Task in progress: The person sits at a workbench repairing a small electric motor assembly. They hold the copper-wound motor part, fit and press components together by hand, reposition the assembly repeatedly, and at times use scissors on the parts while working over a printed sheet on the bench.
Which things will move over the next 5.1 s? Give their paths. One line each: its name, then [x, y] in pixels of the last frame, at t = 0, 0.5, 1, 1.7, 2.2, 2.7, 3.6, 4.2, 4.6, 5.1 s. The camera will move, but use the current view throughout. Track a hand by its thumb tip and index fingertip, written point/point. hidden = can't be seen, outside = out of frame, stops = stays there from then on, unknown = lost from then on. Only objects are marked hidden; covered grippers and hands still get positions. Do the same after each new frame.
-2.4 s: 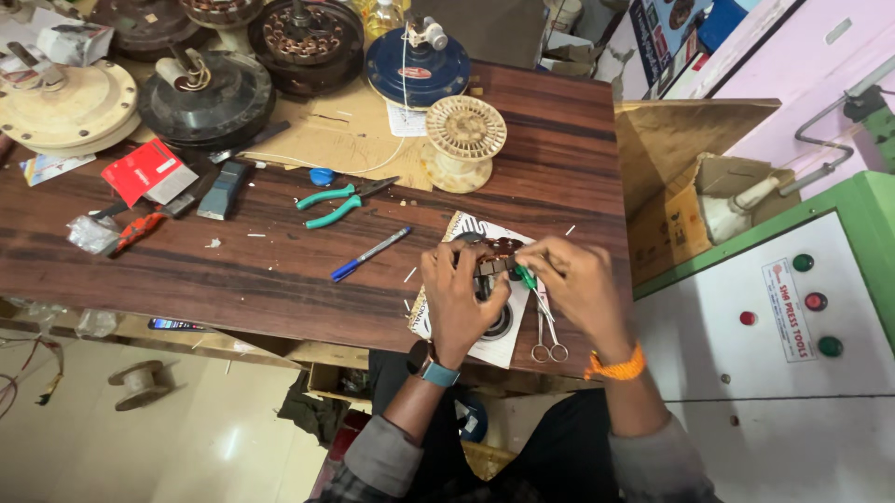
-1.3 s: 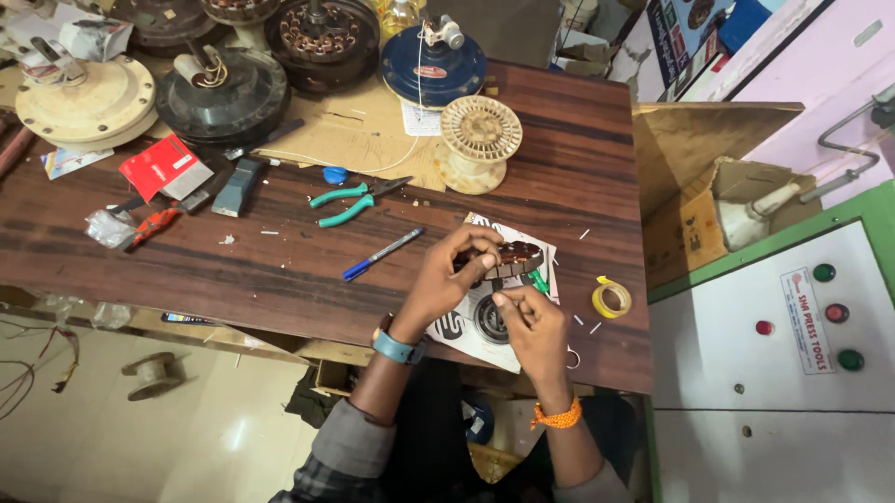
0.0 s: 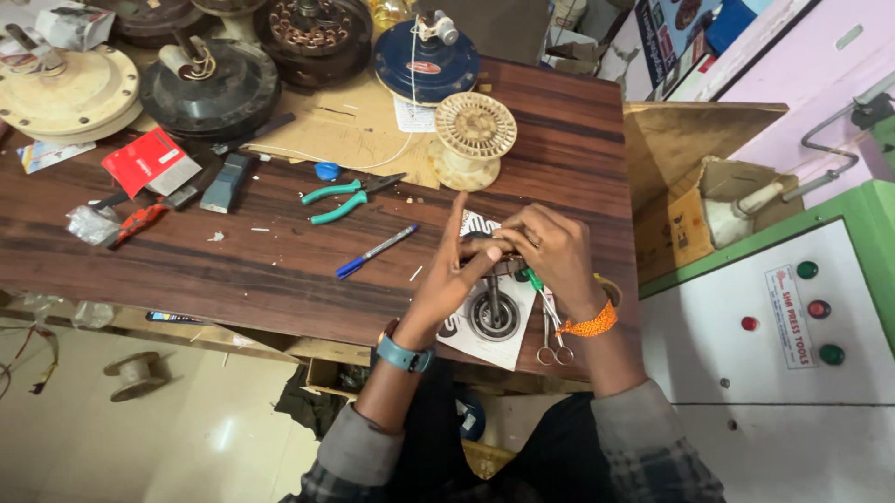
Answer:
copper-wound motor stator with shaft: [495, 261] [500, 260] [574, 285] [533, 260] [519, 252] [532, 274] [533, 277] [506, 284] [514, 272] [536, 270]
left hand: [497, 253]/[460, 195] [490, 255]/[497, 239] [575, 304]/[576, 272] [531, 255]/[488, 192] [512, 255]/[516, 217] [543, 298]/[539, 258] [545, 295]/[537, 266] [504, 274]/[474, 215] [504, 263]/[508, 251] [542, 289]/[536, 261]
right hand: [502, 228]/[507, 225] [502, 290]/[504, 291] [595, 319]/[592, 316] [543, 234]/[549, 227] [522, 274]/[525, 266] [547, 316]/[545, 312] [568, 267]/[569, 261] [520, 275]/[526, 269] [510, 313]/[513, 312] [579, 279]/[582, 274]

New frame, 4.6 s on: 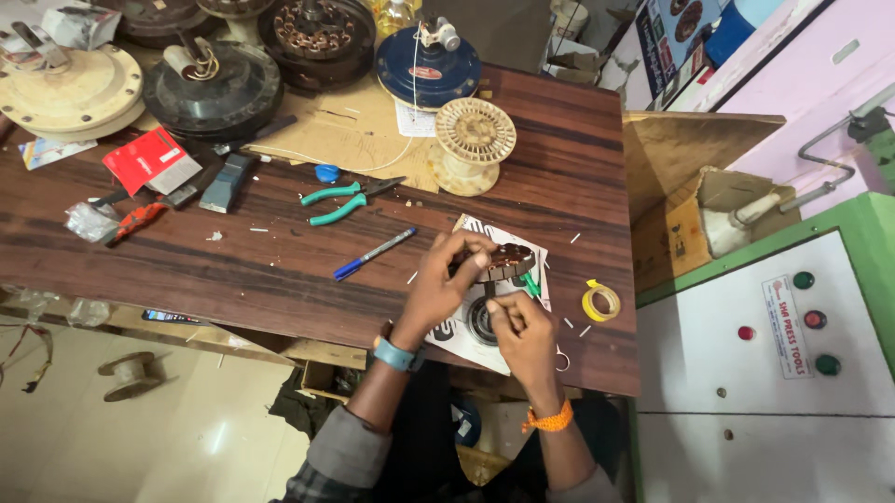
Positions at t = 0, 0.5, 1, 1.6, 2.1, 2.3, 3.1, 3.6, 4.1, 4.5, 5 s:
copper-wound motor stator with shaft: [496, 264] [519, 262] [501, 256] [486, 252] [489, 250] [488, 256] [530, 258] [492, 247] [468, 252] [479, 251] [501, 260]
left hand: [487, 255]/[492, 243] [524, 282]/[519, 253] [508, 274]/[501, 248] [495, 250]/[449, 187] [483, 248]/[484, 228] [476, 248]/[479, 241] [533, 279]/[531, 250] [503, 264]/[500, 235] [476, 245]/[445, 188] [472, 250]/[478, 224] [500, 268]/[498, 247]
right hand: [494, 306]/[497, 305] [562, 273]/[565, 267] [532, 250]/[537, 241] [497, 228]/[501, 221] [490, 278]/[495, 274] [484, 288]/[486, 291] [576, 264]/[576, 257] [523, 233]/[525, 228] [483, 227]/[498, 223] [486, 273]/[491, 270] [499, 303]/[500, 304]

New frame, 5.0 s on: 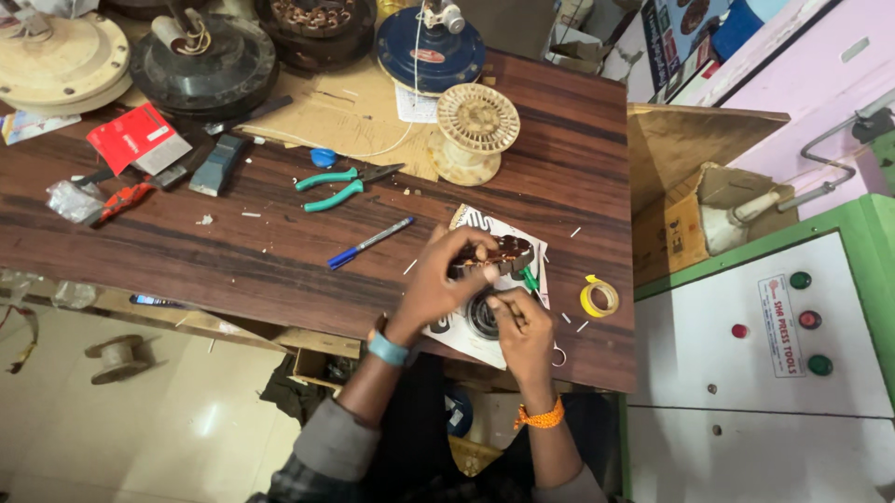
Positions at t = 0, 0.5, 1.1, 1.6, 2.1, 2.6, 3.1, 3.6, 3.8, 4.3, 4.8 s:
copper-wound motor stator with shaft: [496, 258] [521, 246] [475, 235] [479, 240] [506, 254] [535, 248] [516, 241] [510, 250] [522, 257] [551, 267] [541, 250]
left hand: [495, 268]/[494, 245] [526, 265]/[518, 237] [488, 234]/[445, 167] [471, 239]/[475, 215] [522, 275]/[512, 237] [542, 268]/[537, 239] [527, 260]/[478, 192] [499, 248]/[497, 220] [506, 251]/[512, 238] [556, 287]/[557, 257] [549, 272]/[539, 221]
right hand: [493, 302]/[494, 303] [571, 259]/[570, 251] [491, 211]/[492, 202] [473, 268]/[478, 264] [538, 304]/[536, 302] [591, 254]/[587, 244] [528, 212]/[524, 207] [508, 275]/[516, 273] [514, 289]/[520, 292] [581, 296]/[581, 291] [560, 233]/[559, 224]

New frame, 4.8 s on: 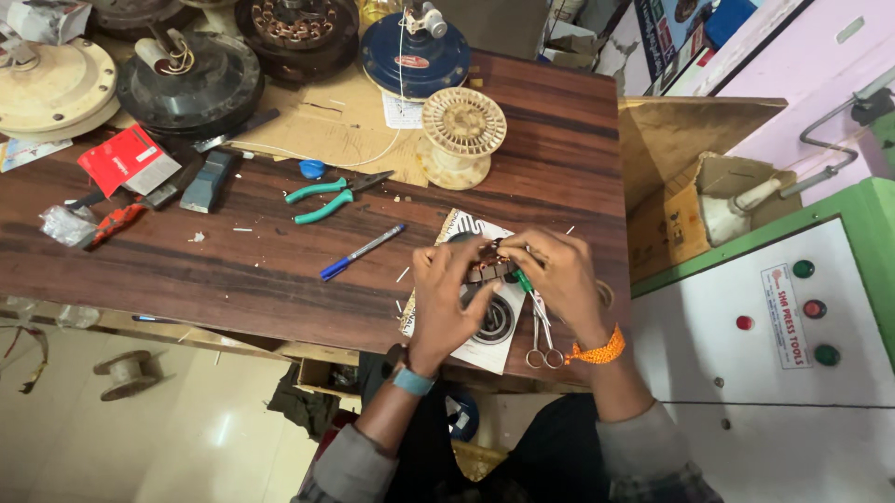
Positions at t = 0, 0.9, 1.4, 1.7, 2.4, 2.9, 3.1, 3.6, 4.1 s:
copper-wound motor stator with shaft: [488, 264] [469, 266] [479, 283] [508, 276] [501, 266] [467, 260] [469, 255] [483, 283] [495, 290]
left hand: [499, 284]/[485, 237] [462, 271]/[464, 238] [479, 312]/[478, 262] [522, 301]/[517, 264] [514, 282]/[504, 252] [469, 261]/[440, 195] [460, 263]/[447, 213] [478, 288]/[472, 264] [505, 310]/[497, 283]
right hand: [505, 247]/[504, 238] [477, 294]/[477, 288] [491, 321]/[487, 318] [533, 310]/[528, 307] [523, 243]/[523, 237] [474, 252]/[483, 244] [473, 277]/[479, 274] [481, 320]/[485, 324] [548, 302]/[546, 296]

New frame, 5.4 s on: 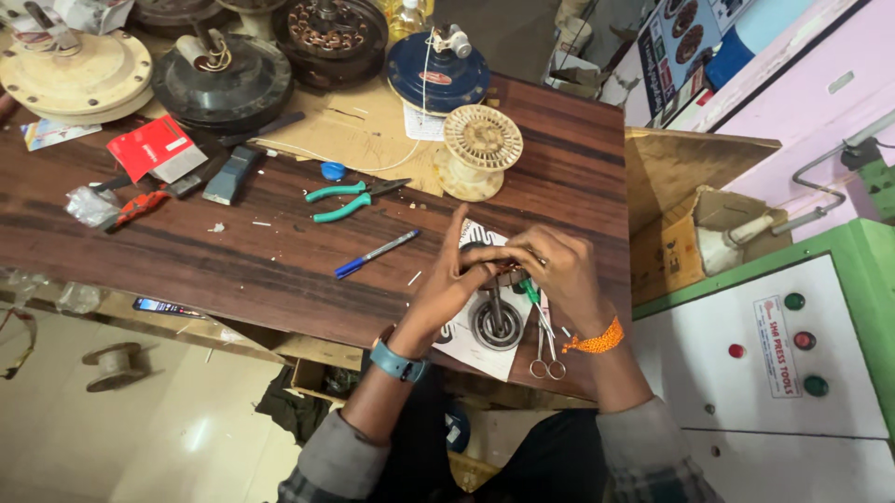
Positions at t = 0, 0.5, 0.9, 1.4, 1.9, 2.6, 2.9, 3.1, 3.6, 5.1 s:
copper-wound motor stator with shaft: [495, 267] [494, 274] [519, 292] [545, 291] [515, 273] [518, 274] [540, 282] [545, 285] [541, 277] [508, 273]
left hand: [491, 269]/[460, 205] [485, 276]/[482, 241] [527, 317]/[523, 277] [551, 308]/[545, 281] [522, 284]/[477, 218] [507, 273]/[513, 260] [551, 315]/[544, 267] [559, 305]/[552, 272] [547, 296]/[537, 269] [519, 272]/[513, 203]
right hand: [507, 248]/[513, 242] [490, 302]/[495, 303] [525, 329]/[528, 333] [592, 295]/[591, 286] [527, 255]/[531, 249] [511, 310]/[513, 311] [553, 321]/[546, 311] [580, 307]/[577, 298] [569, 276]/[571, 269] [524, 257]/[533, 259]

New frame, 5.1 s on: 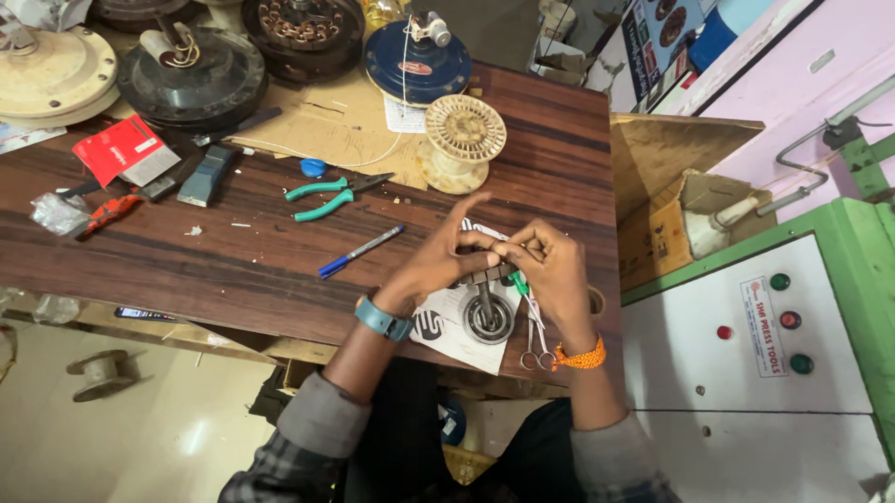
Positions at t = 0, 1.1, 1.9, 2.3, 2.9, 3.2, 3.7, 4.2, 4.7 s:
copper-wound motor stator with shaft: [487, 263] [493, 269] [523, 250] [502, 252] [508, 277] [510, 271] [516, 264] [519, 262] [514, 251]
left hand: [497, 262]/[490, 191] [500, 289]/[496, 240] [532, 270]/[524, 240] [504, 270]/[497, 242] [515, 292]/[513, 265] [517, 284]/[519, 255] [521, 278]/[516, 249] [523, 274]/[516, 250] [516, 253]/[489, 192]
right hand: [502, 246]/[512, 248] [508, 302]/[502, 299] [577, 393]/[565, 391] [558, 442]/[547, 439] [565, 337]/[559, 314] [531, 302]/[518, 290] [554, 283]/[553, 274] [538, 239]/[541, 236] [526, 237]/[535, 233]

